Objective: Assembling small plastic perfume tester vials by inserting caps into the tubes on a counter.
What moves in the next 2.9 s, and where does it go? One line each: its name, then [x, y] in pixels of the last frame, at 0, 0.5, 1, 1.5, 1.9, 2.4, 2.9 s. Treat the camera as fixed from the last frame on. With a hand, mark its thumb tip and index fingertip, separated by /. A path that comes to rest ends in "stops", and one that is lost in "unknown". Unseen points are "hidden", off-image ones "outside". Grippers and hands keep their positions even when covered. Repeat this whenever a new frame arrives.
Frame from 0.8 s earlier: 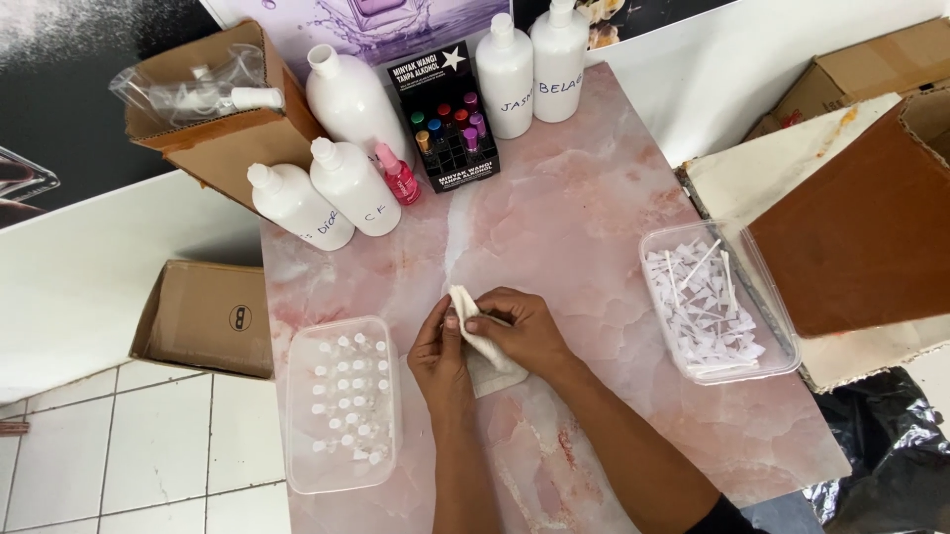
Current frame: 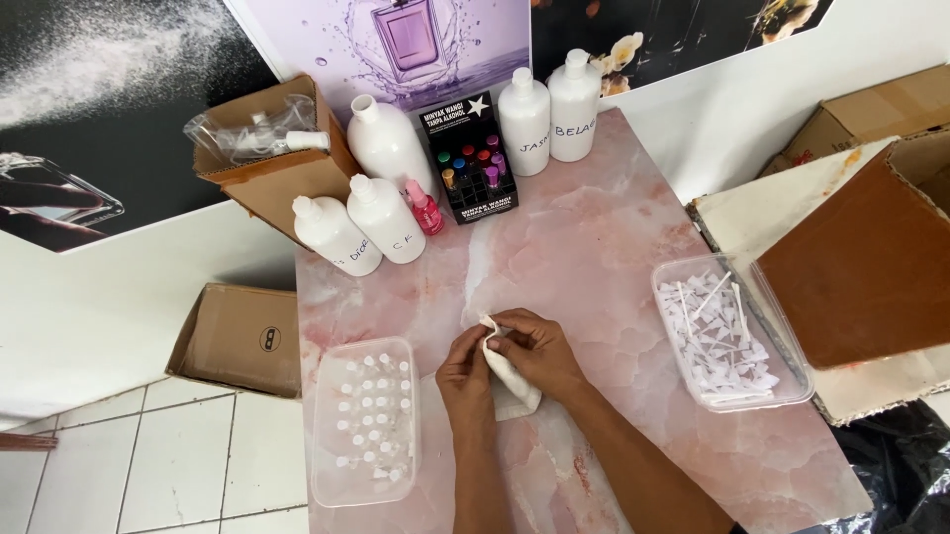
left hand: [485, 344]/[486, 325] [481, 339]/[476, 329] [479, 339]/[466, 325] [493, 343]/[489, 322] [507, 347]/[493, 330] [476, 338]/[495, 337] [497, 342]/[482, 333]
right hand: [491, 343]/[485, 319] [488, 343]/[488, 316] [489, 344]/[491, 318] [495, 328]/[489, 321] [502, 323]/[509, 312] [492, 335]/[491, 337] [495, 331]/[490, 324]

